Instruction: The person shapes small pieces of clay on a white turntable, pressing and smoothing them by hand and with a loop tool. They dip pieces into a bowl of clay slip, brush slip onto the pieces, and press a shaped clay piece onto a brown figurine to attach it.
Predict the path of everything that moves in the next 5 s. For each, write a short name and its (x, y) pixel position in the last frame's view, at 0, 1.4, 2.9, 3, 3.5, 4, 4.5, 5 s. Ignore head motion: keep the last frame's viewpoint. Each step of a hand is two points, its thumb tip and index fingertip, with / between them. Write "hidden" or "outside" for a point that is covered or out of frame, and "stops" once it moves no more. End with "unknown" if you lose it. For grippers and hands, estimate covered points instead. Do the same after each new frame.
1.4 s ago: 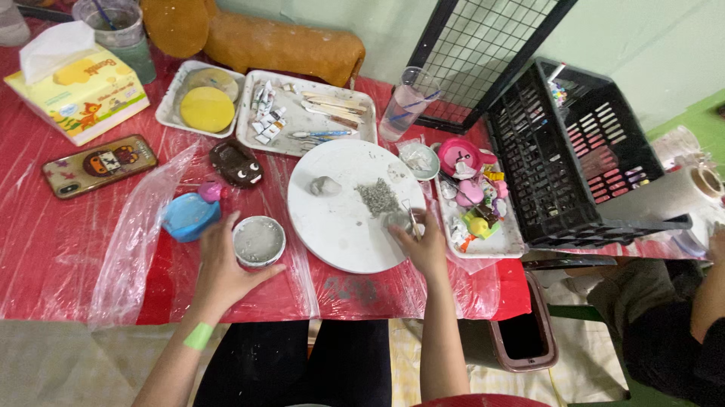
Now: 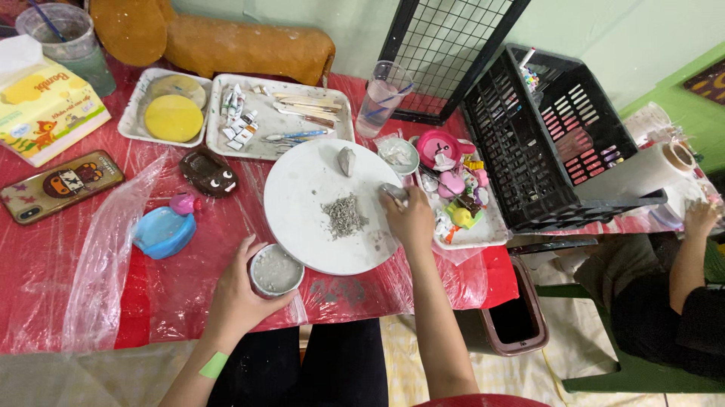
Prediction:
round grey clay lump: (393, 193) (348, 182) stops
wooden-handled loop tool: (399, 203) (356, 206) stops
left hand: (294, 292)/(249, 236) (288, 209)/(290, 181) (243, 247)/(268, 228) (251, 246)/(267, 226) (301, 291)/(265, 229) (294, 293)/(266, 239) (283, 298)/(256, 245) (285, 299)/(258, 244)
right hand: (382, 196)/(405, 193) (332, 204)/(318, 200) (342, 209)/(318, 209) (343, 194)/(321, 193) (300, 226)/(286, 218) (333, 230)/(320, 221) (280, 289)/(268, 267) (284, 293)/(272, 271)

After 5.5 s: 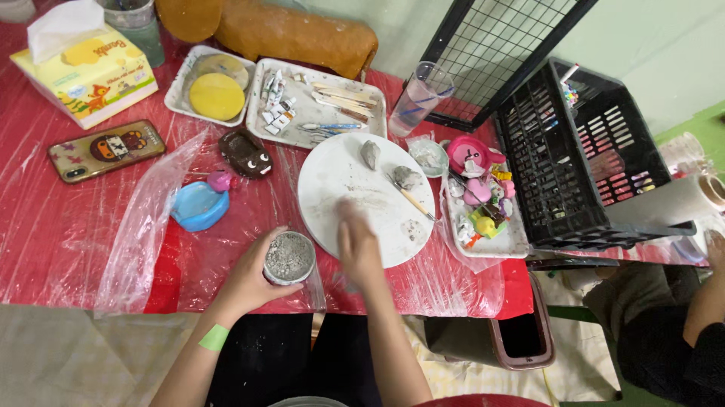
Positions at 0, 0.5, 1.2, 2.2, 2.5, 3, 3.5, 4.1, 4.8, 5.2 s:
small bowl of grey clay slip: (289, 257) (297, 238) (256, 246) (241, 254) stops
left hand: (301, 285)/(283, 226) (307, 267)/(288, 208) (273, 274)/(248, 215) (263, 245)/(259, 219) (277, 220)/(277, 228) (262, 232)/(259, 231) (232, 255)/(234, 235) (237, 268)/(232, 253) (254, 259)/(242, 242) (257, 280)/(221, 224)
right hand: (344, 226)/(338, 209) (334, 214)/(328, 194) (348, 223)/(351, 215) (298, 249)/(286, 232) (298, 258)/(292, 242) (295, 257)/(288, 247) (307, 264)/(299, 250) (317, 272)/(310, 261) (302, 258)/(296, 246) (271, 261)/(268, 249)

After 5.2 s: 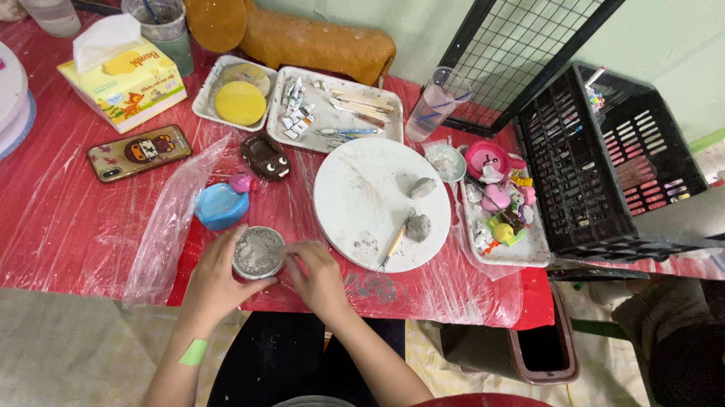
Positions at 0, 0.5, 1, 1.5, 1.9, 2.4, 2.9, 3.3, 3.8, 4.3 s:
small bowl of grey clay slip: (258, 252) (265, 256) (265, 256) (284, 255) (331, 280) (341, 293) (386, 308) (440, 295) (447, 277) (451, 280)
white round turntable: (382, 205) (380, 206) (379, 205) (376, 204) (374, 203) (376, 202) (376, 202) (376, 202) (361, 211) (367, 227)
left hand: (274, 280)/(241, 225) (266, 285)/(243, 245) (271, 285)/(232, 236) (295, 283)/(254, 215) (330, 314)/(317, 236) (342, 327)/(339, 256) (374, 343)/(378, 272) (374, 304)/(376, 255) (329, 274)/(340, 257) (358, 217)/(361, 183)
right hand: (287, 262)/(285, 250) (330, 255)/(328, 238) (380, 249)/(380, 242) (386, 256)/(381, 245) (378, 252)/(379, 236) (349, 285)/(359, 264) (351, 338)/(399, 282) (412, 305)/(455, 275) (421, 270)/(457, 260) (403, 256)/(402, 243)

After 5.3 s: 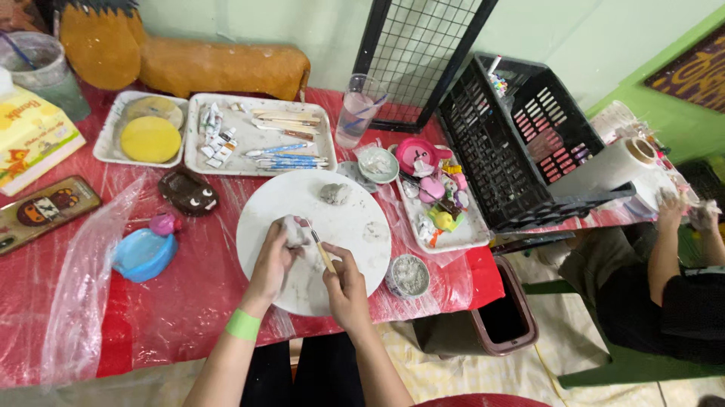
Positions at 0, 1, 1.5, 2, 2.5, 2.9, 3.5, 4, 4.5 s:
wooden-handled loop tool: (324, 256) (310, 257) (310, 255) (321, 248) (302, 255) (307, 247) (324, 239) (334, 243) (315, 246)
left hand: (283, 230)/(298, 221) (270, 212)/(285, 207) (273, 213)/(286, 205) (278, 215)/(290, 214) (256, 210)/(284, 215) (263, 210)/(283, 213) (291, 218)/(289, 206) (300, 214)/(304, 222) (280, 199)/(286, 217)
right hand: (329, 271)/(326, 246) (313, 268)/(311, 259) (313, 265)/(313, 254) (325, 256)/(323, 279) (305, 263)/(311, 269) (307, 254)/(312, 259) (322, 252)/(321, 231) (335, 256)/(331, 242) (319, 259)/(314, 248)

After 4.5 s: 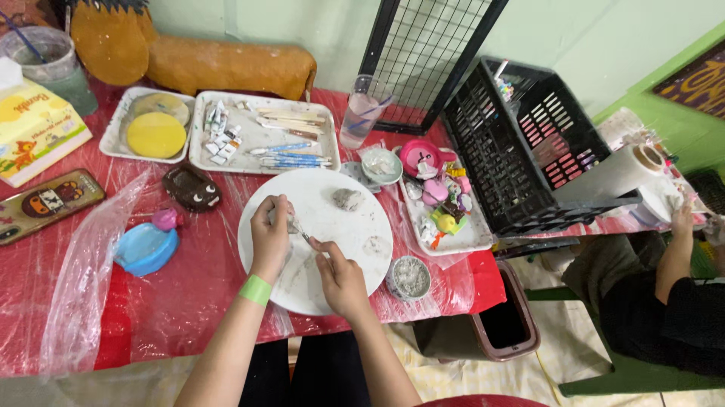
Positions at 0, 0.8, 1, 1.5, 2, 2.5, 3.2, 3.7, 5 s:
tapered grey clay piece: (285, 219) (293, 215) (293, 213) (288, 198) (280, 221) (263, 235) (256, 239) (273, 241) (293, 254)
wooden-handled loop tool: (316, 245) (314, 248) (314, 246) (312, 247) (350, 239) (330, 222) (332, 230) (332, 230) (337, 269)
left hand: (283, 197)/(288, 216) (268, 194)/(289, 203) (268, 192)/(289, 202) (264, 182)/(285, 188) (288, 214)/(287, 212) (278, 230)/(272, 225) (272, 234)/(265, 229) (278, 244)/(275, 225) (307, 266)/(296, 240)
right hand: (320, 258)/(316, 248) (314, 254)/(313, 243) (314, 255)/(312, 240) (312, 256)/(314, 250) (346, 250)/(351, 238) (333, 246)/(337, 237) (425, 292)/(419, 281) (407, 284)/(406, 271) (351, 282)/(347, 268)

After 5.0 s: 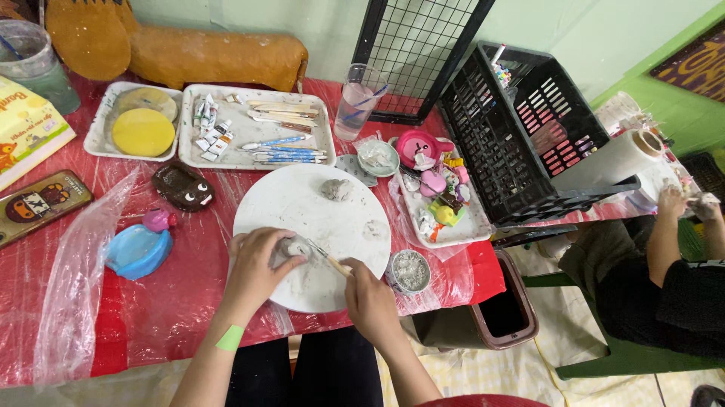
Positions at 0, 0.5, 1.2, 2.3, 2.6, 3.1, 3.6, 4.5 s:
wooden-handled loop tool: (335, 265) (323, 255) (332, 254) (323, 250) (325, 246) (335, 260) (326, 249) (329, 247)
right hand: (350, 277)/(346, 262) (326, 259)/(334, 262) (336, 262)/(351, 268) (326, 250)/(338, 257) (332, 251)/(344, 257) (344, 268)/(359, 273) (331, 258)/(347, 264) (334, 258)/(349, 262)

